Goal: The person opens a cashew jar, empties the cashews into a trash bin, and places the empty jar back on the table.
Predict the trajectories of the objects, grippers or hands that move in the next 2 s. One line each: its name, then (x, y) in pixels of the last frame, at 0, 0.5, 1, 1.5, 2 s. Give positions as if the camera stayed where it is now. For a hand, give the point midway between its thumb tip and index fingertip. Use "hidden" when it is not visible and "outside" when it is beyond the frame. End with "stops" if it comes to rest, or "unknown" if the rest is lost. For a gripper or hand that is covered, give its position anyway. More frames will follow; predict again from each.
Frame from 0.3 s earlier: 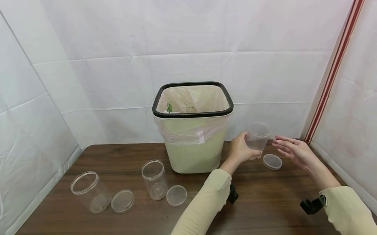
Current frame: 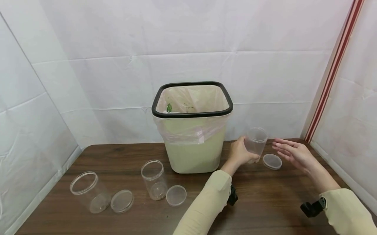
clear plastic jar: (254, 145) (252, 151) stops
left hand: (246, 145) (245, 151) (244, 153) stops

